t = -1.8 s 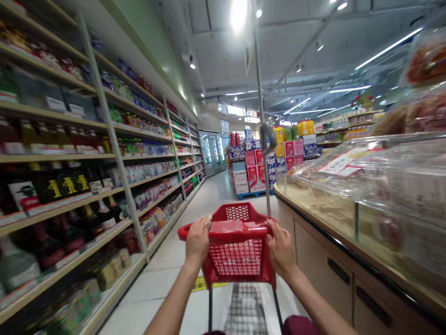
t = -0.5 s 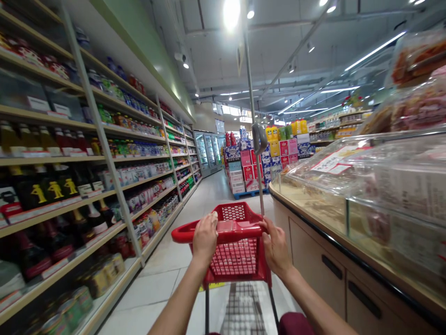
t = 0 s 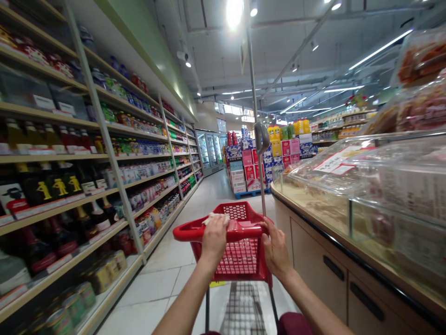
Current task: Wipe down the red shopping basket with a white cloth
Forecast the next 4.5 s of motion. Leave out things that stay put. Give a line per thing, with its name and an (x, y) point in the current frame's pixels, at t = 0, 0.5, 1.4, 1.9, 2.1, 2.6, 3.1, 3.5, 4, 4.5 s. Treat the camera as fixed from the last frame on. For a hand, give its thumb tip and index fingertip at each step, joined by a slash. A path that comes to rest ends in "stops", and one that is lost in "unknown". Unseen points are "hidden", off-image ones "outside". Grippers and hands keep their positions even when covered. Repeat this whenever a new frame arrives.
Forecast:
small red shopping cart: (232, 244) (234, 245) (228, 240) (227, 243) (224, 247) (224, 249) (226, 248) (226, 247) (223, 249) (227, 253)
white cloth: (215, 219) (207, 219) (236, 230) (237, 233) (257, 236) (255, 231) (253, 233) (270, 232) (272, 227) (274, 234)
left hand: (227, 224)/(230, 217) (204, 221)/(207, 221) (233, 236)/(239, 231) (235, 234)/(240, 235) (257, 238)/(261, 235) (252, 244)/(257, 236) (251, 244)/(255, 235) (265, 243)/(269, 233) (270, 231)/(273, 225) (257, 231)/(272, 225)
right hand: (266, 235)/(264, 218) (263, 236)/(258, 223) (245, 237)/(238, 227) (259, 229)/(252, 224) (266, 230)/(259, 224) (281, 227)/(272, 227) (284, 231)/(278, 228) (285, 230)/(279, 228) (288, 223)/(282, 222) (267, 241)/(271, 222)

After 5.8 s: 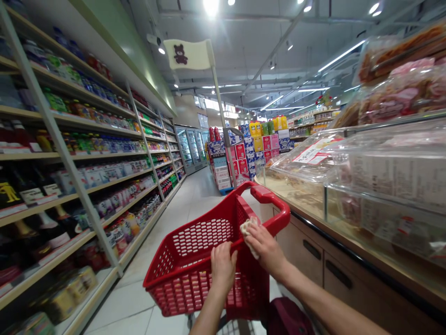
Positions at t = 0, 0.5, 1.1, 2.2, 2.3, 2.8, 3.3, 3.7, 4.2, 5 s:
white cloth: (249, 233) (255, 236) (261, 240) (271, 215) (269, 217) (277, 204) (264, 208) (266, 203) (248, 224) (262, 209)
left hand: (232, 251)/(233, 244) (230, 249)/(232, 241) (230, 248)/(232, 241) (230, 249)/(232, 240) (230, 249)/(232, 240) (230, 249)/(232, 241) (231, 249)/(233, 241) (233, 248)/(235, 239) (230, 251)/(233, 237) (222, 264)/(225, 242)

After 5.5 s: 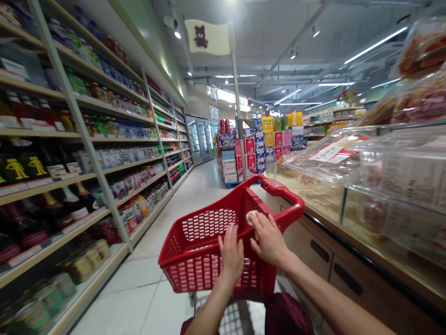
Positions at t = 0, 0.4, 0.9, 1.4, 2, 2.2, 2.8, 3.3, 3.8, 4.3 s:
small red shopping cart: (223, 241) (225, 239) (226, 238) (227, 236) (228, 238) (228, 237) (228, 232) (228, 228) (227, 227) (224, 228)
white cloth: (252, 218) (261, 217) (244, 223) (240, 232) (196, 241) (175, 244) (190, 240) (174, 242) (193, 242) (170, 246)
left hand: (238, 241)/(238, 226) (266, 220)/(261, 209) (249, 237)/(253, 227) (235, 237)/(238, 226) (195, 255)/(201, 240) (177, 259)/(183, 242) (182, 257)/(188, 243) (181, 251)/(182, 237) (191, 246)/(190, 237) (174, 250)/(178, 240)
right hand: (259, 234)/(253, 214) (280, 232)/(267, 211) (271, 225)/(263, 214) (269, 226)/(261, 215) (270, 228)/(262, 217) (268, 228)/(261, 218) (265, 224)/(260, 216) (263, 220)/(258, 214) stops

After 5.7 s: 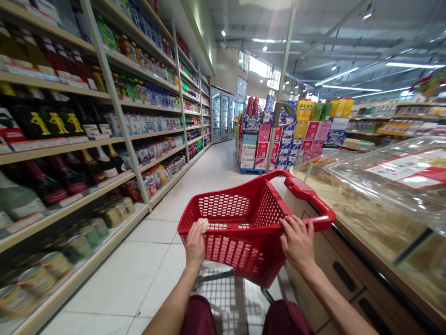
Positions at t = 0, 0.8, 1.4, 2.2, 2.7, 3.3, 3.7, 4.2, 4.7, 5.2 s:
small red shopping cart: (240, 226) (240, 229) (240, 228) (239, 228) (241, 227) (239, 227) (235, 220) (233, 215) (236, 217) (241, 217)
white cloth: (203, 224) (214, 255) (246, 248) (254, 260) (268, 239) (302, 213) (306, 201) (278, 207) (282, 204) (294, 202)
left hand: (202, 235)/(207, 224) (211, 258)/(217, 254) (226, 239)/(236, 240) (220, 245)/(229, 228) (232, 246)/(241, 226) (235, 245)/(242, 224) (238, 242)/(243, 221) (238, 240)/(244, 220) (241, 242)/(246, 220) (246, 246)/(251, 220)
right hand: (285, 232)/(281, 221) (287, 234)/(281, 223) (242, 256)/(239, 245) (255, 264)/(247, 255) (275, 255)/(266, 247) (302, 229)/(289, 220) (305, 214)/(296, 208) (287, 211)/(280, 208) (288, 214)/(281, 207) (288, 209)/(283, 205)

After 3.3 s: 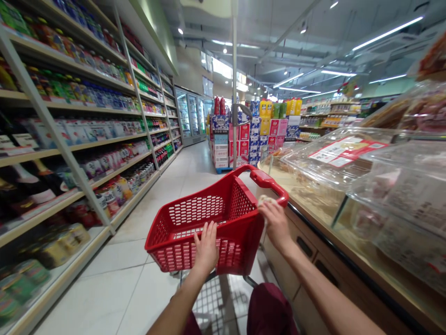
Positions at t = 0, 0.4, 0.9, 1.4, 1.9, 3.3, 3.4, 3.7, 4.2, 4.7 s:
small red shopping cart: (211, 227) (207, 221) (204, 217) (208, 219) (213, 217) (215, 218) (214, 219) (215, 218) (218, 218) (219, 216)
white cloth: (264, 202) (268, 190) (246, 201) (249, 197) (259, 193) (273, 182) (247, 201) (255, 194) (233, 210) (233, 208)
left hand: (209, 246)/(215, 224) (213, 243)/(217, 221) (213, 241)/(218, 219) (216, 241)/(219, 219) (221, 244)/(224, 218) (225, 246)/(230, 220) (225, 245)/(229, 219) (224, 246)/(225, 221) (219, 250)/(221, 225) (206, 253)/(209, 229)
right hand: (265, 216)/(255, 210) (268, 202)/(260, 198) (253, 203)/(248, 201) (255, 205)/(248, 199) (255, 200)/(251, 198) (272, 194)/(266, 188) (260, 205)/(252, 200) (258, 203)/(251, 197) (244, 211)/(237, 206) (239, 215)/(232, 210)

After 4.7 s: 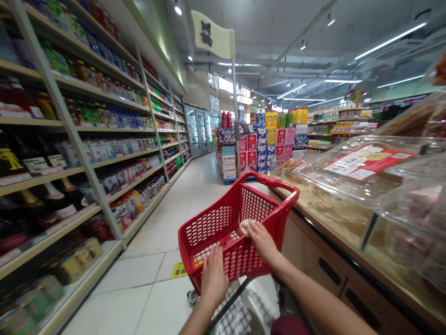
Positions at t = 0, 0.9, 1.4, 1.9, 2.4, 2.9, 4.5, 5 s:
small red shopping cart: (232, 234) (231, 239) (232, 234) (236, 233) (239, 229) (242, 226) hidden (239, 238)
white cloth: (246, 226) (245, 228) (239, 237) (245, 249) (245, 259) (244, 252) (272, 283) (272, 283)
left hand: (220, 278)/(222, 249) (209, 292)/(208, 262) (212, 291)/(213, 261) (228, 295)/(228, 262) (229, 285)/(232, 260) (236, 278)/(241, 256) unknown
right hand: (253, 234)/(245, 228) (249, 237)/(239, 229) (244, 246)/(235, 239) (250, 259)/(242, 252) (252, 272)/(243, 258) (251, 268)/(243, 256) (267, 285)/(264, 286) (281, 289)/(272, 285)

